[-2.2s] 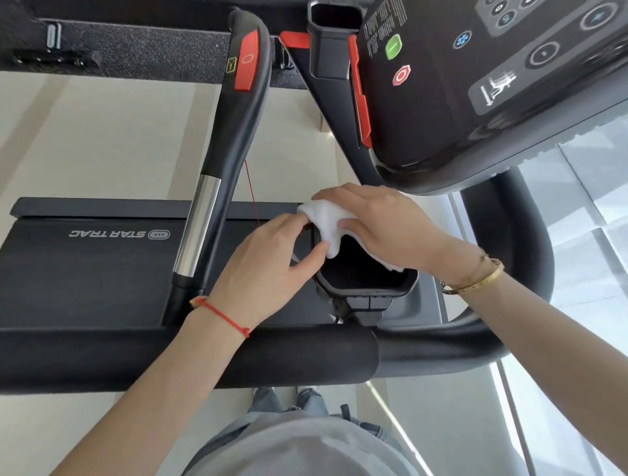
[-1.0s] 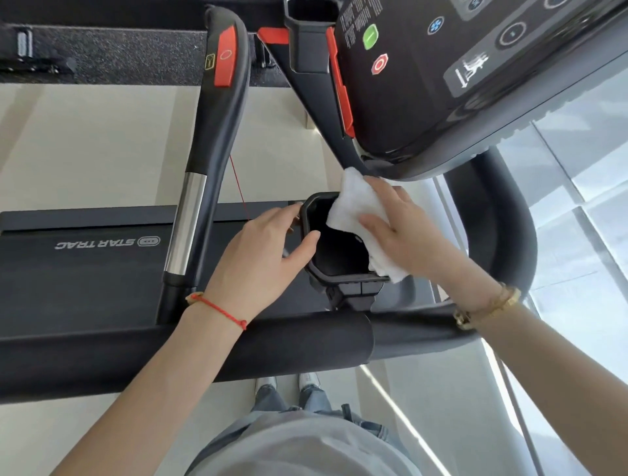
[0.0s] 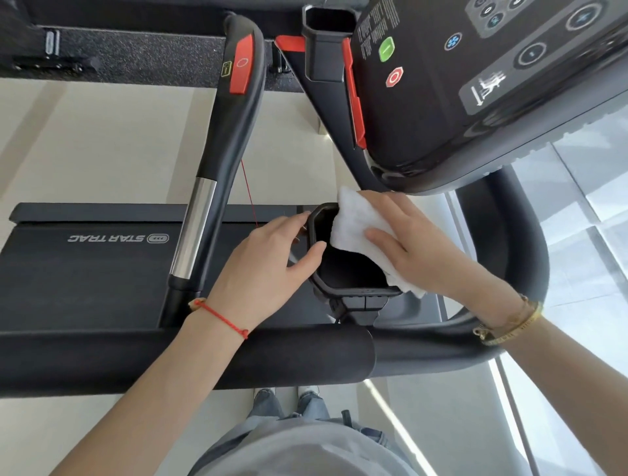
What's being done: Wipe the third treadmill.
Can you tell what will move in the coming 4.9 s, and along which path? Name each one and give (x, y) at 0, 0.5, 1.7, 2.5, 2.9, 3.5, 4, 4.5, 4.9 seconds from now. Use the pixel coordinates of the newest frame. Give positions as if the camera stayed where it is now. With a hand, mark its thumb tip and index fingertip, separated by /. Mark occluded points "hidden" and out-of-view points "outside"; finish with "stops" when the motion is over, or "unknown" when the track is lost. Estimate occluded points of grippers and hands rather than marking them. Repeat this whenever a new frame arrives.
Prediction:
white cleaning cloth: (363, 232) (377, 244) (347, 230) (354, 288) (385, 284) (328, 255) (357, 295) (333, 225) (331, 226)
left hand: (322, 241)/(314, 207) (323, 241)/(315, 208) (323, 242)/(317, 219) (302, 226)/(312, 218) (303, 225)/(317, 216) (278, 233)/(284, 214) (297, 232)/(305, 214) (315, 238)/(307, 241) (315, 238)/(311, 238)
right hand: (369, 227)/(359, 190) (378, 242)/(392, 196) (350, 226)/(337, 190) (330, 294)/(330, 271) (371, 306)/(359, 278) (302, 241)/(312, 256) (353, 302)/(337, 278) (330, 222)/(322, 191) (325, 217)/(314, 196)

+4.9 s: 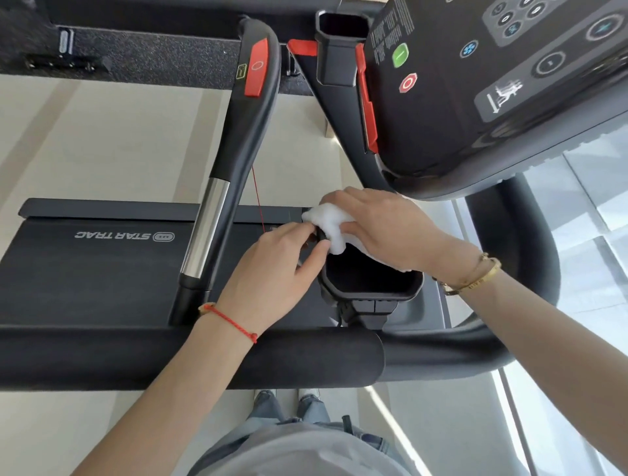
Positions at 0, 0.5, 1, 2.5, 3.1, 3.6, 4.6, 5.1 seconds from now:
white cleaning cloth: (341, 229) (374, 232) (381, 232) (384, 291) (387, 298) (392, 294) (348, 222) (388, 235)
left hand: (325, 241)/(321, 240) (328, 240)/(325, 224) (328, 239)/(327, 227) (315, 236)/(320, 246) (311, 233)/(308, 253) (311, 232)/(316, 245) (324, 242)/(323, 228) (333, 247)/(329, 228)
right hand: (335, 220)/(325, 199) (380, 226)/(382, 189) (385, 224)/(392, 198) (398, 302)/(386, 250) (377, 315)/(362, 283) (387, 304)/(369, 280) (351, 216)/(342, 183) (395, 246)/(405, 198)

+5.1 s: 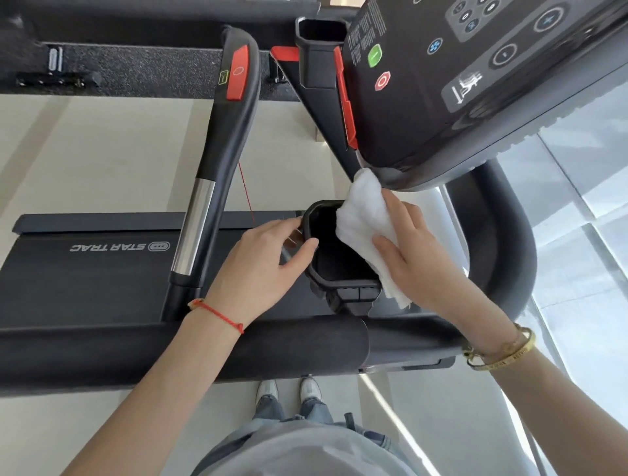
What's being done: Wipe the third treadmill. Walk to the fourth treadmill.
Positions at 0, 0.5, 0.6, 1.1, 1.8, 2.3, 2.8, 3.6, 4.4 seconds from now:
white cleaning cloth: (371, 226) (374, 233) (373, 242) (324, 220) (373, 245) (359, 248) (187, 311) outside outside
left hand: (317, 238)/(313, 221) (315, 238)/(309, 220) (315, 238)/(309, 220) (311, 239)/(303, 242) (314, 238)/(309, 225) (268, 249)/(262, 218) (39, 390)/(23, 346) outside unknown
right hand: (378, 236)/(385, 189) (376, 242)/(388, 196) (378, 249)/(393, 203) (336, 217)/(314, 190) (386, 253)/(387, 212) (375, 247)/(357, 212) (197, 296)/(159, 263) outside outside

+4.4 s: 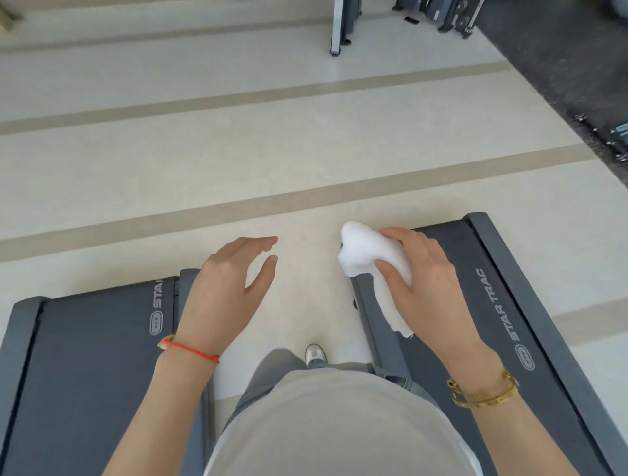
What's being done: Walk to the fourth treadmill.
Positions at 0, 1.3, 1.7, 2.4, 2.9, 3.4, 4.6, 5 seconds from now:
white cleaning cloth: (375, 261) (426, 65) (503, 54) (622, 62) outside outside outside outside
left hand: (270, 261)/(276, 243) (394, 30)/(402, 32) (480, 17)/(487, 20) (612, 24)/(619, 28) outside outside outside outside
right hand: (382, 261)/(382, 233) (430, 65)/(443, 57) (509, 54)/(522, 50) (627, 62)/outside outside outside outside outside

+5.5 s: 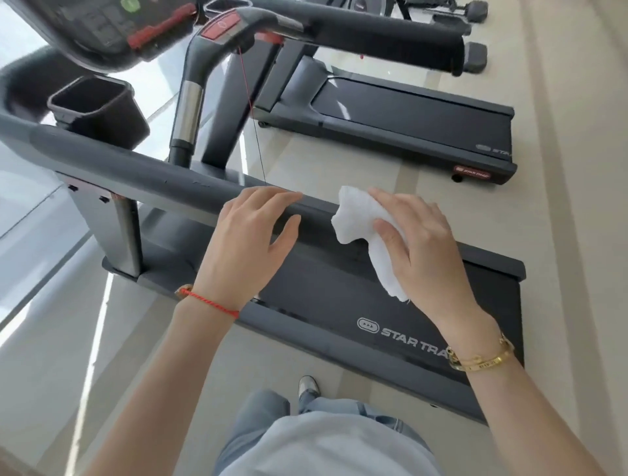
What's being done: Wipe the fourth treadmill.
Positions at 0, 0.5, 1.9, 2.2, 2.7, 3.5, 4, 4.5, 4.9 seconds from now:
white cleaning cloth: (368, 230) (350, 228) (351, 225) (341, 223) (394, 244) (387, 245) (250, 193) (209, 175) (218, 176)
left hand: (292, 218)/(297, 197) (287, 200)/(296, 187) (270, 203)/(285, 198) (275, 202)/(287, 201) (322, 219)/(330, 210) (324, 226)/(331, 211) (190, 176)/(203, 167) (131, 155)/(149, 154) (132, 154)/(147, 153)
right hand: (382, 218)/(376, 192) (366, 209)/(353, 206) (340, 210)/(352, 199) (325, 217)/(338, 200) (395, 230)/(401, 210) (395, 244)/(394, 215) (237, 184)/(244, 167) (191, 156)/(215, 167) (204, 156)/(223, 177)

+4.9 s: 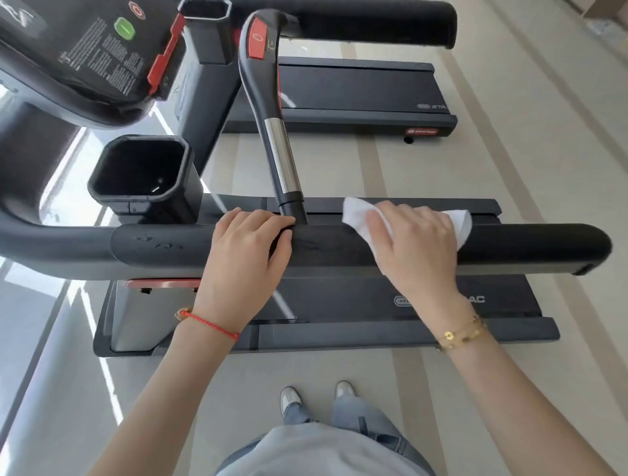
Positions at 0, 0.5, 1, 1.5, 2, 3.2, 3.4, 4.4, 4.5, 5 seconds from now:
white cleaning cloth: (394, 226) (384, 224) (381, 229) (503, 232) (600, 232) (491, 230) (438, 232) (228, 232) (211, 228) (202, 225)
left hand: (282, 232)/(289, 224) (281, 233)/(287, 223) (283, 232)/(289, 224) (398, 236)/(399, 223) (540, 234)/(525, 225) (441, 232)/(438, 220) (383, 227)/(383, 216) (78, 234)/(98, 222) (71, 234)/(91, 223) (66, 235)/(84, 224)
right hand: (379, 209)/(386, 224) (365, 209)/(374, 221) (363, 222)/(367, 213) (489, 230)/(491, 216) (609, 224)/(588, 221) (494, 232)/(474, 211) (434, 235)/(424, 212) (210, 243)/(219, 212) (184, 235)/(202, 208) (174, 224)/(197, 207)

